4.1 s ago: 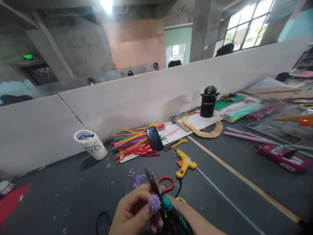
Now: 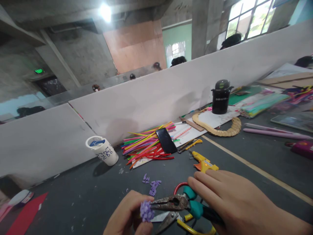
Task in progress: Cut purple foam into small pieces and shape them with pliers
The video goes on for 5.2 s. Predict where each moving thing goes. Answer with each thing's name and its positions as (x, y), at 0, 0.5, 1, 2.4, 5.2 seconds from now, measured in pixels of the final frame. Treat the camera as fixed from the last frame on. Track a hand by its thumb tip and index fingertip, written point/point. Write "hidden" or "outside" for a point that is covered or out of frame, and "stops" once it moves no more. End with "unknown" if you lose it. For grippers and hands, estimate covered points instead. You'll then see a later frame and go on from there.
teal-handled needle-nose pliers: (186, 203) (173, 192) (162, 184) (158, 191) (159, 189)
purple foam flower on yellow stem: hidden hidden (114, 201) (124, 195) hidden

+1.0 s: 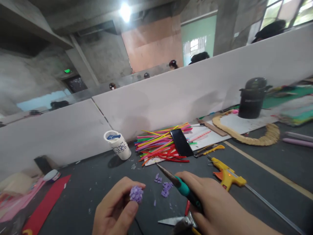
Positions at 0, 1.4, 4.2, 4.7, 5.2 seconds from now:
teal-handled needle-nose pliers: (181, 187) (176, 193) (177, 191) stops
purple foam flower on yellow stem: (136, 195) (145, 190) hidden hidden (142, 190)
left hand: (139, 197)/(143, 189) (148, 193)/(152, 188) unknown
right hand: (198, 208)/(174, 188) (192, 197)/(175, 180) (195, 197)/(181, 184) (196, 192)/(180, 180) (198, 191)/(181, 180)

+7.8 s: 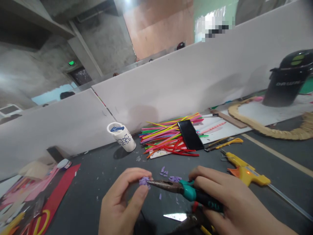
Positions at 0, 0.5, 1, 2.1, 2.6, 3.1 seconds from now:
teal-handled needle-nose pliers: (181, 192) (178, 194) (183, 198) (201, 184) (199, 200) (197, 220)
purple foam flower on yellow stem: (144, 182) (145, 175) (113, 176) (135, 211) (130, 230) outside
left hand: (143, 181)/(149, 180) (142, 172)/(143, 171) (131, 176)/(136, 174) (125, 211)/(150, 205) outside/(138, 207) outside/(131, 216)

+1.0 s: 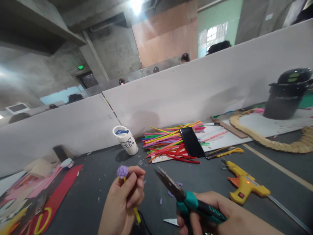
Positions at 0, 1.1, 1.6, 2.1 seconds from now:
teal-handled needle-nose pliers: (184, 198) (201, 184) (199, 197) (196, 212)
purple foam flower on yellow stem: (123, 172) (146, 199) (142, 213) (137, 215)
left hand: (139, 174)/(142, 173) (139, 197)/(158, 196) (140, 220)/(147, 197) (132, 223)/(143, 202)
right hand: outside (222, 234)/(207, 228) unknown

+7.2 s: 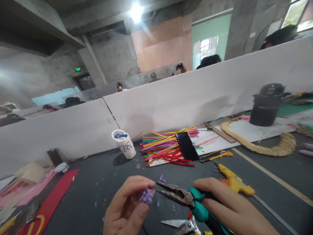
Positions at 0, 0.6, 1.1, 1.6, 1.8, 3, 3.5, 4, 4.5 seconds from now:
teal-handled needle-nose pliers: hidden hidden (198, 209) (198, 209) (198, 209) (199, 209) (198, 208) (195, 207) (199, 202)
purple foam flower on yellow stem: (147, 196) (148, 196) (154, 204) (154, 204) (154, 204) hidden hidden hidden (149, 201)
left hand: (148, 199)/(147, 187) (149, 202)/(142, 192) (154, 208)/(149, 200) (154, 206)/(151, 199) (154, 206)/(152, 199) unknown

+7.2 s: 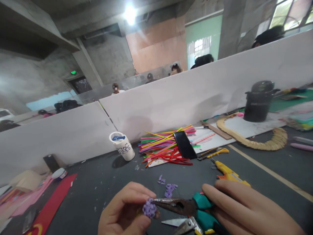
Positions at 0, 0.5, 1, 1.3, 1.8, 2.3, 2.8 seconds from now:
teal-handled needle-nose pliers: (194, 208) (194, 206) (187, 198) (187, 195) (192, 200) (193, 208) (188, 204)
right hand: (225, 214)/(209, 213) (233, 208)/(204, 198) (211, 200)/(198, 202) (207, 201)/(190, 193) (207, 213)/(196, 205) (213, 212)/(203, 210) (213, 213)/(200, 208)

